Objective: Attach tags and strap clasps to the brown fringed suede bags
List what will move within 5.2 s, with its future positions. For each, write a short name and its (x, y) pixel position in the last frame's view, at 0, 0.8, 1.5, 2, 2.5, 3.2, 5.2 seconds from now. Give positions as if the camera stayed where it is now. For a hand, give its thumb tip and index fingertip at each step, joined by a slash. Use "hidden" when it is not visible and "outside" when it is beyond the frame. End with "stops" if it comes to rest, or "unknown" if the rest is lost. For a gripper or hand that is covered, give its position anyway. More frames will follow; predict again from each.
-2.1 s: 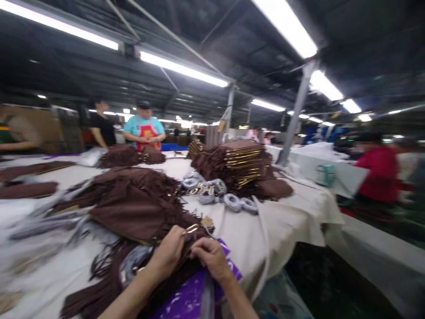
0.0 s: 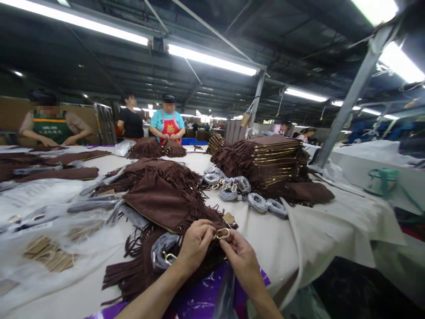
left hand: (212, 227)/(219, 234) (221, 242)/(218, 243) (221, 242)/(220, 247) (220, 244)/(220, 249) (219, 245)/(220, 250) (161, 276)/(163, 283) (140, 279)/(147, 268)
right hand: (222, 238)/(222, 239) (228, 242)/(228, 244) (228, 244)/(220, 252) (227, 244)/(221, 253) (224, 245)/(224, 259) (171, 263)/(168, 265) (179, 276)/(168, 266)

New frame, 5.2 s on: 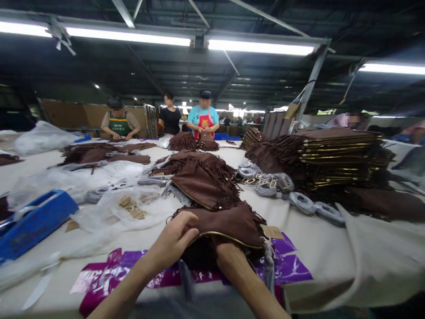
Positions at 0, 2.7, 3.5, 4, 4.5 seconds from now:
brown fringed suede bag: (219, 229) (192, 161) stops
brown fringed suede bag: (198, 184) (218, 203) (226, 233) (214, 221) (224, 225)
left hand: (194, 231)/(198, 227) (190, 181)/(190, 185) (174, 245)/(181, 243) (181, 250)/(186, 246) (124, 216)/(133, 214)
right hand: (217, 244)/(208, 235) (255, 238)/(249, 218) (183, 268)/(170, 270) unknown

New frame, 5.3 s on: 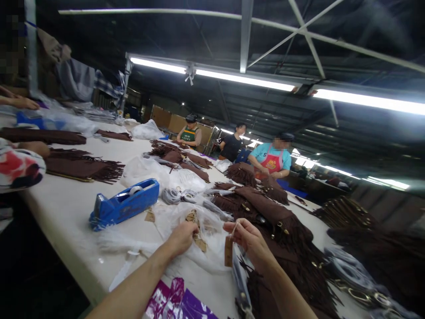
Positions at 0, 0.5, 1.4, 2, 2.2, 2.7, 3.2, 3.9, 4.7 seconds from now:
brown fringed suede bag: (282, 300) (282, 300) (282, 300) (282, 300) (282, 300) outside outside outside outside
kraft paper hang tag: (228, 251) (272, 288) outside outside outside hidden hidden hidden outside
left hand: (191, 234)/(199, 235) (263, 301)/(276, 280) outside outside outside (255, 314)/outside (270, 294)/(269, 308) (287, 281)/(293, 285) outside
right hand: (237, 222)/(237, 230) (298, 259)/(295, 260) outside outside outside outside outside outside outside

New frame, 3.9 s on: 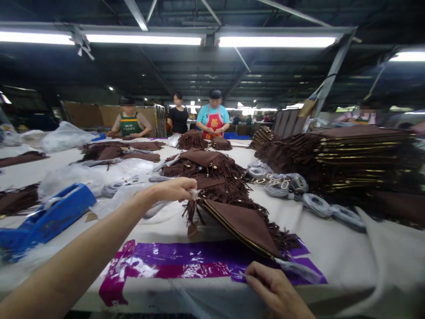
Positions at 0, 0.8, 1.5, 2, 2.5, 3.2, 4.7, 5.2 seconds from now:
brown fringed suede bag: (239, 226) (233, 230) (235, 225) (220, 216) stops
left hand: (186, 198)/(190, 198) (185, 232)/(186, 242) (122, 233)/(134, 225) (99, 242)/(103, 242) (102, 246)/(112, 236) (96, 242)/(95, 243) unknown
right hand: (245, 275)/(250, 288) (207, 237)/(203, 239) (212, 252)/(209, 248) (115, 229)/(119, 235) (52, 238)/(49, 247) (110, 214)/(119, 222) unknown

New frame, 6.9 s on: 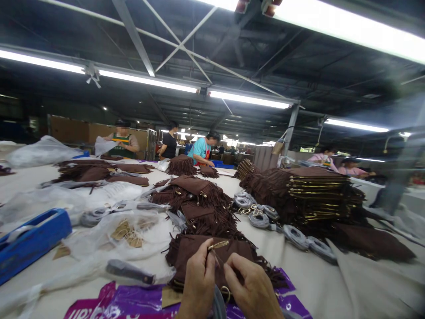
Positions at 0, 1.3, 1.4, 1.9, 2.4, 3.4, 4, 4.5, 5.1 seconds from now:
brown fringed suede bag: (219, 259) (224, 263) (225, 267) (227, 272) (224, 268) (220, 258) (224, 260) (225, 262) (222, 268)
coiled gray-wrapped strap with gold clasps: (218, 297) outside outside outside outside outside outside outside outside
left hand: (213, 251)/(216, 241) (215, 268)/(214, 277) (222, 258)/(216, 266) (217, 249)/(210, 255) (213, 247)/(207, 252) (189, 262)/(195, 259) (188, 265)/(195, 262) (188, 266)/(198, 265) (196, 241)/(197, 245)
right hand: (226, 265)/(230, 282) (333, 272)/(326, 281) (328, 264)/(323, 278) (231, 280)/(229, 290) (205, 268)/(206, 284) (198, 268)/(196, 276) (199, 272)/(202, 280) (200, 276)/(202, 281) (202, 231)/(202, 235)

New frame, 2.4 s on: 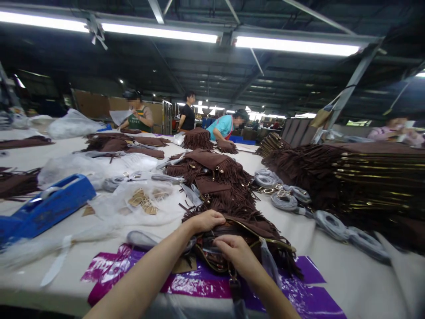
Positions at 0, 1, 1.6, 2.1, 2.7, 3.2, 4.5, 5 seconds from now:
coiled gray-wrapped strap with gold clasps: (238, 300) (235, 300) (235, 302) (234, 305) (218, 302) (204, 277) (202, 305) (207, 312)
left hand: (226, 224)/(220, 227) (200, 236)/(206, 234) (199, 236)/(206, 235) (199, 238)/(210, 238) (207, 217)/(209, 222) (220, 227)/(215, 229) (229, 247)/(226, 249) (231, 250)/(231, 258)
right hand: (216, 243)/(217, 257) (209, 244)/(207, 249) (210, 246)/(213, 254) (211, 249)/(213, 255) (215, 209)/(215, 212) unknown

